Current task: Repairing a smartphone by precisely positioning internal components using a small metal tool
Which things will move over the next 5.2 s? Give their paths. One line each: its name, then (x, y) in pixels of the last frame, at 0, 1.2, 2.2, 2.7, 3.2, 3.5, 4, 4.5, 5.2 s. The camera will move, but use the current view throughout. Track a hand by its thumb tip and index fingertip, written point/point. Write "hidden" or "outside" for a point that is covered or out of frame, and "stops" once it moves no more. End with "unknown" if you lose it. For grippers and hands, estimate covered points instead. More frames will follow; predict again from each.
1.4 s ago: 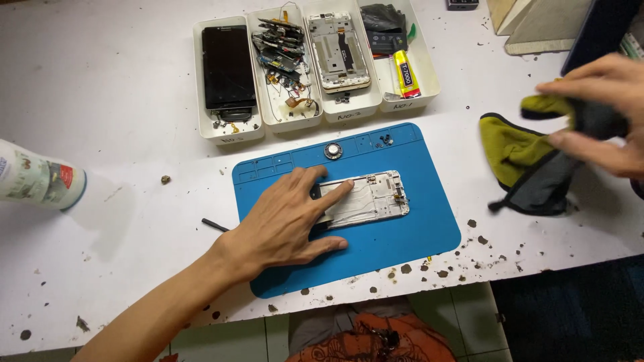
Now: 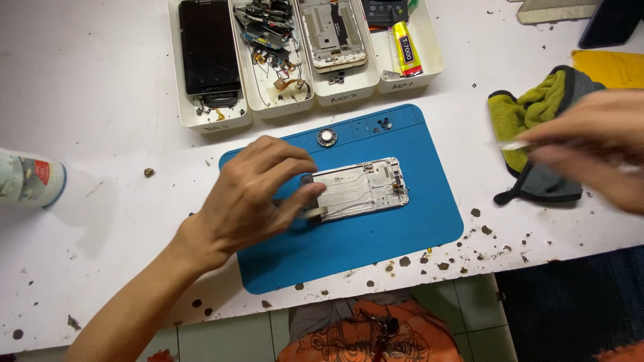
metal spatula pry tool: (574, 144) (444, 148) (424, 175) (416, 178) (416, 176) (418, 172) (417, 170) (416, 170) (408, 172)
left hand: (322, 190)/(314, 171) (322, 173)/(305, 171) (327, 222)/(322, 175) (327, 222)/(322, 176) (327, 222)/(321, 175) (327, 225)/(319, 174) stops
right hand: (536, 154)/(515, 138) (396, 152)/(375, 151) (379, 184)/(371, 178) (377, 187)/(363, 174) (375, 187)/(363, 173) (376, 183)/(366, 172) (378, 183)/(365, 171) (376, 182)/(363, 172) (368, 182)/(354, 172)

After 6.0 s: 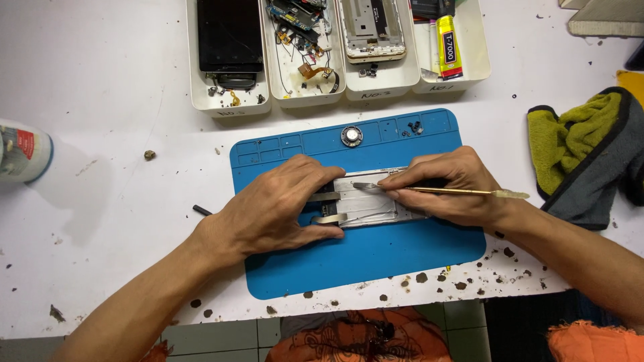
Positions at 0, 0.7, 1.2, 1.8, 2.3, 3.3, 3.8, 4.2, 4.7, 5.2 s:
metal spatula pry tool: (441, 190) (440, 193) (438, 192) (428, 199) (436, 194) (473, 192) (530, 170) (544, 173) (533, 220) (467, 206)
left hand: (342, 239)/(341, 174) (339, 239)/(340, 174) (340, 240)/(340, 172) (340, 240)/(341, 171) (338, 240)/(340, 170) (326, 199)/(342, 165) (334, 188)/(339, 187) (345, 187)/(348, 186) (291, 166)/(297, 163) (327, 228)/(341, 173)
right hand: (395, 197)/(382, 184) (396, 196)/(381, 182) (393, 195)/(380, 181) (385, 197)/(374, 183) (387, 193)/(375, 180) (389, 188)/(377, 171) (418, 151)/(409, 145) (423, 145)/(412, 145) (400, 184)/(392, 178) (384, 190)/(377, 187)

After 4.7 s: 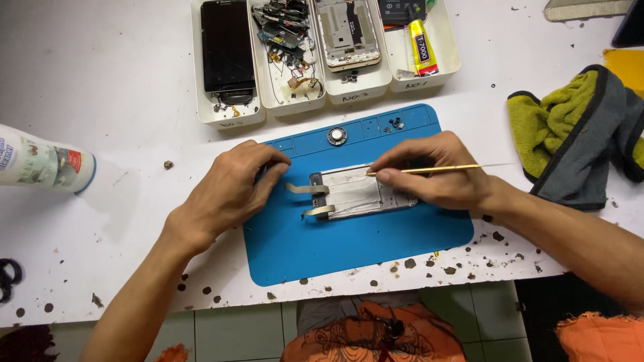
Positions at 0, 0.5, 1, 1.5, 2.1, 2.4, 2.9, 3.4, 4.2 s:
metal spatula pry tool: (430, 170) (388, 168) (379, 158) (454, 105) (412, 156) (419, 152) (403, 160) stops
left hand: (283, 164)/(289, 161) (318, 217)/(326, 166) (317, 217)/(323, 163) (304, 198)/(312, 175) (296, 211)/(301, 178) (326, 214)/(331, 190) (307, 218)/(345, 191) (345, 206)/(346, 162) (303, 214)/(292, 136)
right hand: (378, 172)/(370, 167) (366, 179)/(360, 177) (364, 177)/(357, 173) (440, 131)/(431, 157) (422, 175)/(409, 156) (421, 169)/(407, 150) (400, 224)/(380, 159) (384, 224)/(383, 170) (383, 237)/(383, 176)

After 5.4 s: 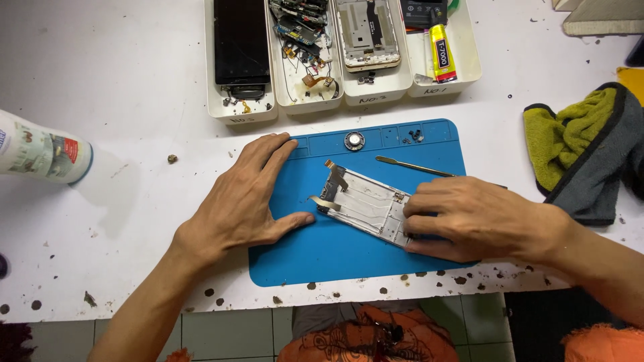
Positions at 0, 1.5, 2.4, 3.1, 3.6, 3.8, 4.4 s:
opened phone frame with flex cables: (370, 207) (357, 222) stops
small black screwdriver: (232, 215) (232, 215) (232, 215) (232, 215) (230, 206) (247, 197) (353, 118)
left hand: (313, 220)/(295, 140) (312, 220)/(296, 147) (358, 270)/(361, 216) (382, 290)/(370, 240) (375, 291)/(362, 242) (339, 283)/(344, 246) (285, 173)/(294, 164)
right hand: (406, 249)/(411, 232) (374, 277)/(357, 162) (379, 246)/(368, 234) (239, 249)/(243, 220) (245, 201)/(239, 199) (246, 196)/(235, 172) (354, 112)/(358, 106)

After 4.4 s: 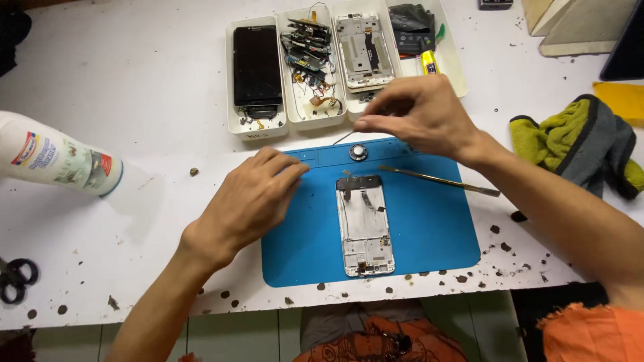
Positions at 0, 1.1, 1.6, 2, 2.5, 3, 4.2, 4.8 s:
small black screwdriver: (355, 130) (374, 164) (309, 176) (311, 180) (313, 148) (316, 147) (380, 145) (368, 152)
left hand: (296, 180)/(303, 172) (282, 153)/(299, 142) (265, 174)/(264, 157) (268, 187)/(272, 168) (286, 170)/(284, 151) (297, 177)/(300, 153) (346, 184)/(353, 161) (345, 185)/(351, 162)
right hand: (356, 124)/(360, 119) (364, 160)/(359, 138) (308, 184)/(301, 159) (308, 186)/(301, 162) (314, 153)/(312, 133) (316, 151)/(314, 130) (388, 146)/(387, 140) (375, 152)/(372, 149)

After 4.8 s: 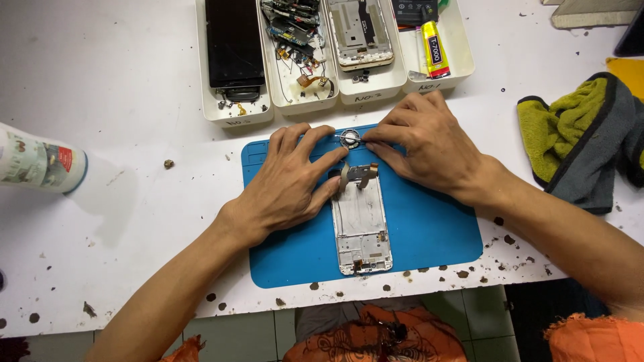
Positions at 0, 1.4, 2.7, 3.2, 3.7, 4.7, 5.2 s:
small black screwdriver: (364, 140) (363, 138) (357, 138) (386, 141) (392, 153) (384, 163) (381, 171)
left hand: (340, 178)/(345, 152) (340, 181)/(348, 149) (341, 182)/(350, 151) (344, 188)/(350, 149) (362, 233)/(371, 200) (370, 275)/(367, 206) (372, 275)/(368, 216)
right hand: (371, 140)/(369, 137) (373, 141)/(370, 137) (365, 138)/(364, 136) (397, 151)/(384, 137) (390, 157)/(380, 144) (387, 165)/(384, 158) (381, 178)/(378, 167)

